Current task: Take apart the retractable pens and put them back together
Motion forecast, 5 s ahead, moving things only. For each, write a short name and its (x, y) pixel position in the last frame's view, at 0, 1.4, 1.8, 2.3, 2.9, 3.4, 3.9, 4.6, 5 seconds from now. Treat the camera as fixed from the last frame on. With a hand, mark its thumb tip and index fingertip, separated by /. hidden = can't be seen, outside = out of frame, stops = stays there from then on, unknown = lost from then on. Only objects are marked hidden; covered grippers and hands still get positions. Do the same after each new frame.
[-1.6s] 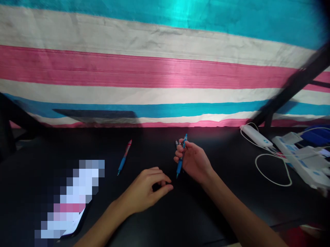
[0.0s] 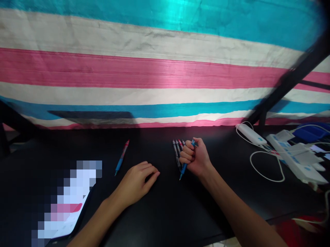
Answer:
blue retractable pen: (188, 159) (167, 157) stops
red pen with blue grip: (122, 158) (127, 156) (134, 157) (160, 162) (157, 154) (158, 154) (159, 161) (159, 161) (159, 164)
left hand: (158, 174)/(160, 177) (132, 160)/(134, 153) (136, 160)/(140, 152) (153, 168)/(162, 160) (144, 159)/(143, 153) (144, 158)/(143, 152) (144, 162)/(147, 162) (147, 163)/(148, 164) (147, 165)/(149, 166)
right hand: (192, 137)/(195, 149) (165, 148)/(167, 139) (188, 135)/(188, 137) (160, 166)/(159, 162) (172, 154)/(170, 152) (172, 155)/(170, 152) (173, 156)/(170, 168) (173, 153)/(172, 166) (173, 158)/(172, 170)

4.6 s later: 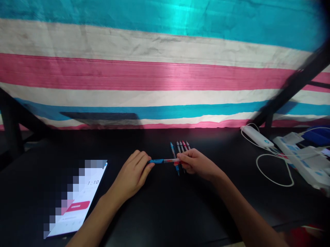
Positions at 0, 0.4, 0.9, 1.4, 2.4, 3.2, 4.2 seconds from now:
red pen with blue grip: (166, 161) (165, 164) (165, 162) (162, 155) (162, 156) (164, 159) (164, 154)
left hand: (152, 164)/(153, 164) (152, 165)/(154, 166) (152, 163)/(147, 174) (150, 159)/(151, 159) (147, 157)/(142, 169) (150, 157)/(145, 169) (145, 154)/(141, 167)
right hand: (177, 154)/(176, 166) (178, 158)/(177, 170) (174, 162)/(173, 163) (177, 152)/(175, 151) (175, 158)/(173, 148) (174, 156)/(171, 155) (182, 152)/(181, 149)

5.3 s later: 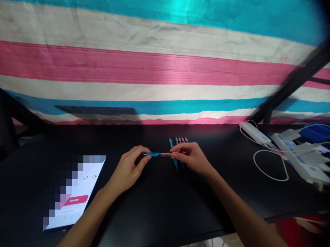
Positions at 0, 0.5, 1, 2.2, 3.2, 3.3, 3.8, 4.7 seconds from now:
red pen with blue grip: (162, 154) (164, 153) (163, 154) (165, 158) (195, 155) (195, 156) (194, 157) (178, 154)
left hand: (150, 157)/(151, 156) (146, 151)/(147, 159) (149, 152)/(147, 163) (152, 161)/(155, 159) (166, 173)/(166, 173) (165, 173)/(165, 174) (164, 171)/(164, 174) (163, 169)/(165, 168)
right hand: (172, 155)/(170, 153) (174, 148)/(171, 152) (173, 150)/(171, 154) (175, 152)/(181, 161) (205, 130)/(206, 145) (203, 132)/(206, 146) (201, 134)/(205, 146) (190, 134)/(182, 137)

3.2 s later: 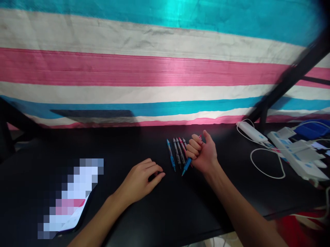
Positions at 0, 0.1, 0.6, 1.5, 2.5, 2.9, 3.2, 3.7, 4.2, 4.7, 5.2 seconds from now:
blue retractable pen: (171, 155) (171, 155) (171, 155) (171, 155) (171, 155) (171, 155) (171, 155) (171, 155) (171, 154) (156, 159) (151, 160)
red pen with blue grip: (192, 156) (192, 157) (191, 158) (175, 155) (167, 156) (167, 156) (167, 156) (167, 156) (167, 156) (159, 163) (152, 163)
gray pen with black grip: (177, 154) (177, 154) (177, 154) (177, 154) (177, 154) (177, 154) (177, 154) (177, 154) (175, 148) (168, 151) (161, 154)
gray pen with black grip: (181, 153) (181, 153) (181, 153) (181, 153) (181, 153) (181, 153) (181, 153) (181, 153) (178, 146) (171, 148) (163, 150)
red pen with pink-red grip: (184, 150) (184, 150) (184, 150) (184, 150) (184, 150) (184, 150) (184, 150) (184, 150) (180, 145) (155, 153) (147, 155)
gray pen with dark grip: (186, 144) (186, 144) (186, 144) (186, 144) (186, 144) (186, 144) (186, 144) (186, 144) (184, 143) (173, 144) (164, 145)
left hand: (163, 175)/(163, 175) (162, 174)/(163, 175) (161, 173)/(161, 175) (160, 170)/(162, 170) (137, 156)/(129, 164) (127, 155)/(118, 162) (124, 153)/(114, 160) (122, 153)/(113, 161) (152, 164)/(147, 170) (151, 161)/(151, 157) (149, 161)/(149, 145)
right hand: (201, 131)/(203, 145) (199, 133)/(203, 146) (197, 134)/(201, 147) (186, 134)/(178, 138) (193, 139)/(199, 146) (197, 142)/(202, 149) (196, 143)/(202, 150) (193, 143)/(198, 152) (171, 150)/(182, 139) (159, 167)/(155, 152) (147, 167)/(145, 151)

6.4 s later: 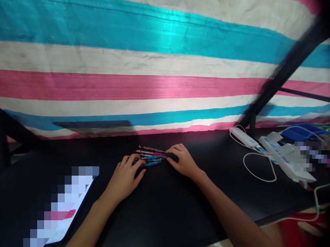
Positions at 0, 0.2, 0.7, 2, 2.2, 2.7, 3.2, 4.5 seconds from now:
blue retractable pen: (150, 158) (150, 159) (147, 157) (140, 158) stops
red pen with blue grip: (148, 165) (147, 166) (145, 164) (158, 164) (157, 166) (163, 168) (162, 170) (159, 167)
gray pen with black grip: (153, 161) (152, 162) (150, 160) (145, 162) stops
left hand: (144, 169)/(146, 164) (142, 168)/(145, 167) (142, 165)/(145, 164) (161, 179)/(157, 187) (161, 178)/(160, 181) (147, 172)/(151, 167) (147, 171)/(147, 179) (144, 168)/(137, 180)
right hand: (168, 159)/(165, 154) (165, 160)/(161, 157) (163, 160)/(158, 147) (157, 171)/(158, 167) (158, 169)/(155, 172) (165, 167)/(164, 177) (164, 172)/(167, 177) (168, 162)/(170, 169)

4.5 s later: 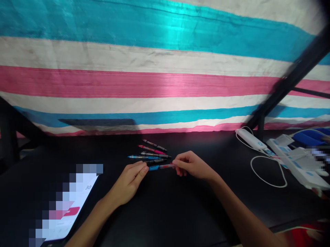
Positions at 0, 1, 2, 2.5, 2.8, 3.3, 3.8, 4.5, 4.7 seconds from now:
left hand: (148, 167)/(141, 179) (149, 166)/(142, 178) (146, 164)/(138, 177) (146, 165)/(138, 177) (146, 165)/(138, 178) (151, 169)/(150, 176) (151, 169)/(155, 166) (148, 164)/(151, 172) (152, 168)/(153, 166)
right hand: (173, 162)/(175, 170) (170, 167)/(168, 159) (177, 161)/(177, 160) (177, 162)/(176, 160) (177, 161)/(176, 160) (169, 168)/(167, 166) (167, 172)/(165, 166) (168, 167)/(168, 172) (168, 167)/(167, 172)

